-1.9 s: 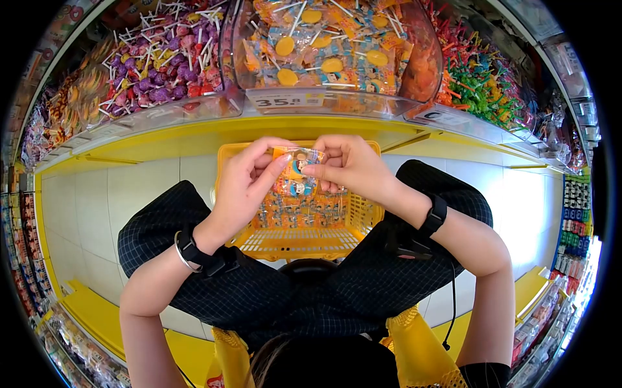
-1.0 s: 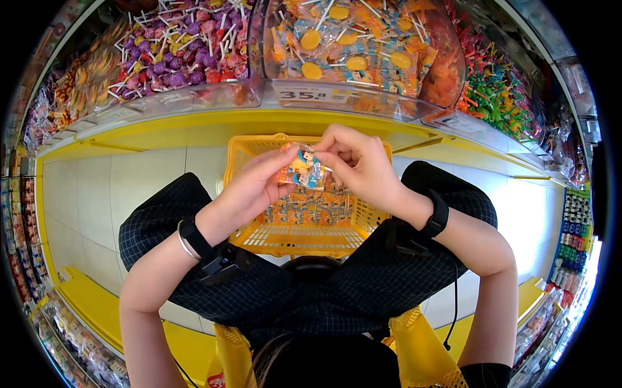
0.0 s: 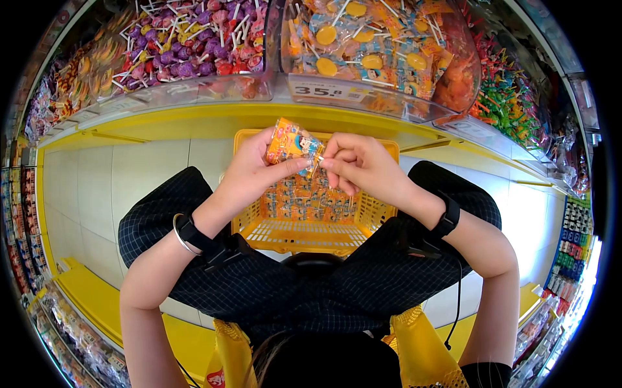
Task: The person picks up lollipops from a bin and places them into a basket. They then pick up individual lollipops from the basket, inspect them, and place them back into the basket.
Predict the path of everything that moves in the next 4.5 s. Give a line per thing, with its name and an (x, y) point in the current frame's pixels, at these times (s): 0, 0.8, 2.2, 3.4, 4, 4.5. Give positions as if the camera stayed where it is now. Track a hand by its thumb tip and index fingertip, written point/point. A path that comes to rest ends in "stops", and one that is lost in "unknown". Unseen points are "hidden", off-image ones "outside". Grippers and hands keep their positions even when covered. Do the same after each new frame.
orange and blue wrapped lollipop: (294, 147) (298, 157) (292, 174) (316, 178) (315, 186) hidden
left hand: (306, 159)/(306, 138) (299, 159)/(304, 149) (298, 166)/(299, 159) (259, 211)/(252, 199) (250, 217)/(244, 204) (270, 214)/(264, 203)
right hand: (324, 161)/(329, 166) (326, 173)/(336, 178) (313, 181)/(306, 174) (310, 183)/(310, 184) (304, 187)/(309, 186) (278, 171)/(276, 166)

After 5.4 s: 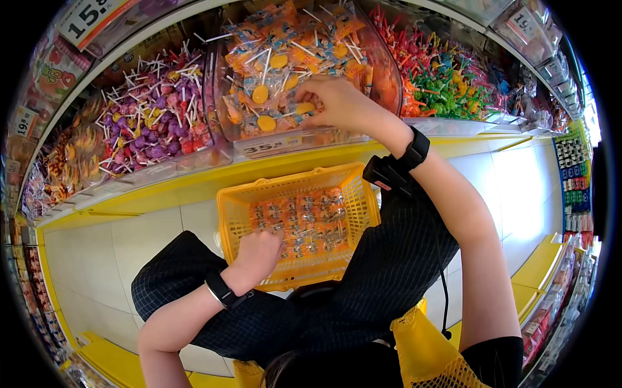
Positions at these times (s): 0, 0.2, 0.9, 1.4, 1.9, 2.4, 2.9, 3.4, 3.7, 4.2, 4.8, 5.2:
orange and blue wrapped lollipop: hidden hidden (314, 93) (278, 181) (280, 216) (284, 210) (288, 216) (285, 222) (286, 216) (295, 209) (291, 209) (290, 212)
left hand: (280, 246)/(279, 236) (276, 244)/(274, 235) (280, 237)/(281, 228) (266, 209)/(272, 190) (270, 220)/(269, 215) (276, 214)/(272, 197) (286, 222)/(279, 207) (281, 219)/(276, 211) (279, 209)/(273, 201) (290, 211)/(283, 203) (292, 216)/(287, 201) (290, 221)/(287, 206)
right hand: (306, 115)/(300, 95) (307, 121)/(302, 109) (313, 84)/(315, 79) (287, 165)/(293, 160) (286, 206)/(288, 193) (289, 215)/(290, 201) (292, 217)/(290, 209) (290, 225)/(286, 215) (289, 216)/(285, 209) (300, 202)/(293, 207) (295, 209)/(292, 205) (294, 215)/(295, 215)

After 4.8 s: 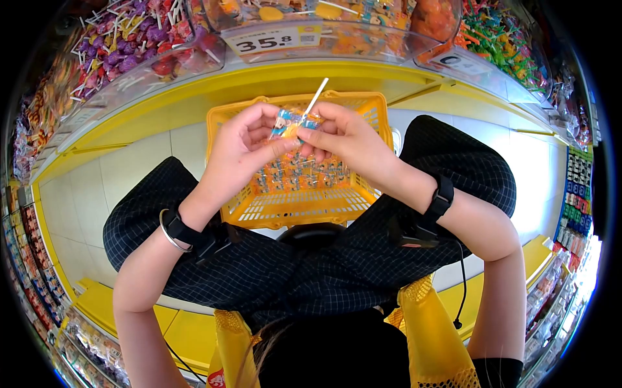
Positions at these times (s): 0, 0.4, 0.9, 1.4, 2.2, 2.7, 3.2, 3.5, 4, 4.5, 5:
orange and blue wrapped lollipop: (294, 130) (292, 134) (296, 136) (294, 145) (296, 146) (299, 136) (295, 140) (293, 145) (287, 139) (292, 135) (288, 140)
left hand: (294, 139)/(289, 119) (291, 146)/(289, 125) (293, 146)/(296, 121) (294, 147)/(300, 131) (280, 138)/(292, 123) (279, 147)/(287, 105) (288, 149)/(288, 113) (294, 157)/(291, 122) (287, 140)/(286, 125) (278, 127)/(289, 123) (287, 141)/(292, 132)
right hand: (299, 131)/(295, 126) (297, 139)/(298, 139) (304, 143)/(305, 154) (312, 143)/(318, 129) (312, 131)/(301, 127) (320, 124)/(312, 128) (319, 128)/(311, 130) (318, 132)/(307, 136) (311, 143)/(301, 132) (303, 142)/(307, 132) (306, 145)/(308, 143)

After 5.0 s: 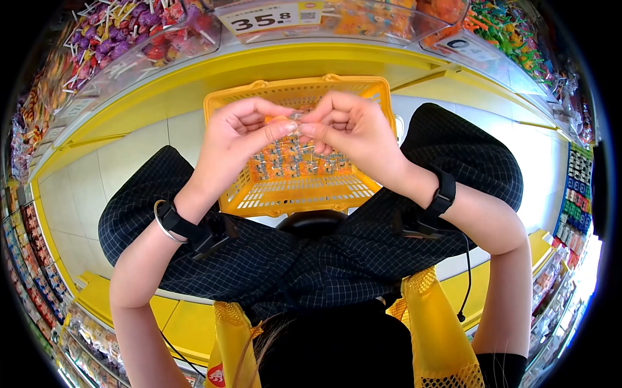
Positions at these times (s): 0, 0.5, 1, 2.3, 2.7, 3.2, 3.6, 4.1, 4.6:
orange and blue wrapped lollipop: (288, 121) (279, 126) (288, 144) (328, 135) (328, 134) hidden hidden hidden hidden
left hand: (286, 122)/(291, 113) (273, 123)/(273, 118) (274, 152)/(275, 129) (255, 145)/(261, 139) (255, 144)/(261, 137) (276, 150)/(286, 145) (293, 138)/(303, 134) (286, 129)/(293, 125) (274, 139)/(286, 134)
right hand: (306, 126)/(308, 124) (296, 130)/(296, 113) (306, 136)/(306, 131) (317, 144)/(326, 143) (317, 145)/(325, 145) (273, 92)/(297, 95) outside outside outside

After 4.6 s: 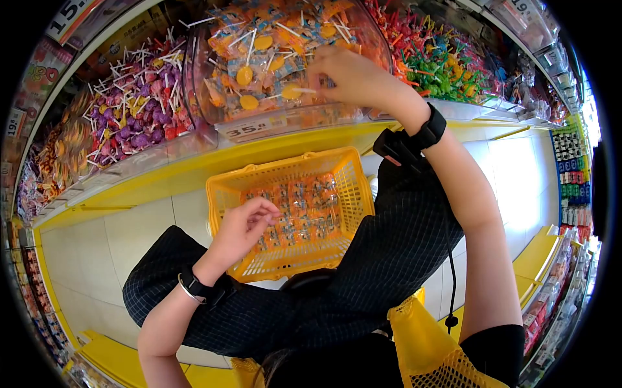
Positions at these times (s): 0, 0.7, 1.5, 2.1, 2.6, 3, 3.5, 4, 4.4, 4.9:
orange and blue wrapped lollipop: (287, 91) (294, 207) (296, 219) (293, 211) (291, 209) (292, 214) (293, 220) (293, 221) (291, 223) (298, 220)
left hand: (266, 216)/(275, 211) (253, 185)/(272, 186) (282, 201)/(276, 200) (273, 195)/(279, 195) (276, 193)/(282, 199) (291, 208)/(284, 201) (289, 211)/(284, 212) (286, 206)/(280, 212) (283, 201)/(280, 210) (286, 210)/(288, 206)
right hand: (318, 91)/(320, 84) (298, 169)/(305, 168) (296, 202)/(304, 195) (295, 192)/(299, 190) (294, 188)/(296, 188) (291, 194)/(296, 196) (291, 200)/(294, 201) stops

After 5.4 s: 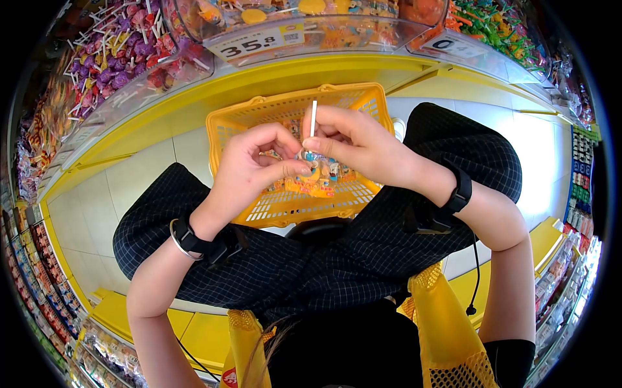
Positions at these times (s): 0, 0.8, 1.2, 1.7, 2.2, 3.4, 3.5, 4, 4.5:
orange and blue wrapped lollipop: (312, 173) (307, 177) (313, 175) (314, 179) (314, 188) (308, 152) (308, 143) (299, 159) (334, 140)
left hand: (306, 165)/(299, 154) (296, 146)/(289, 155) (294, 145)/(293, 151) (305, 165)/(293, 159) (306, 172)/(286, 171) (292, 135)/(294, 138) (293, 138)/(292, 137) (284, 152)/(280, 146) (250, 155)/(251, 133)
right hand: (308, 144)/(310, 142) (307, 142)/(316, 146) (312, 143)/(316, 145) (309, 147)/(313, 149) (309, 158)/(316, 154) (314, 116)/(316, 122) (320, 113)/(323, 117) (307, 137)/(309, 132) (333, 148)/(331, 147)

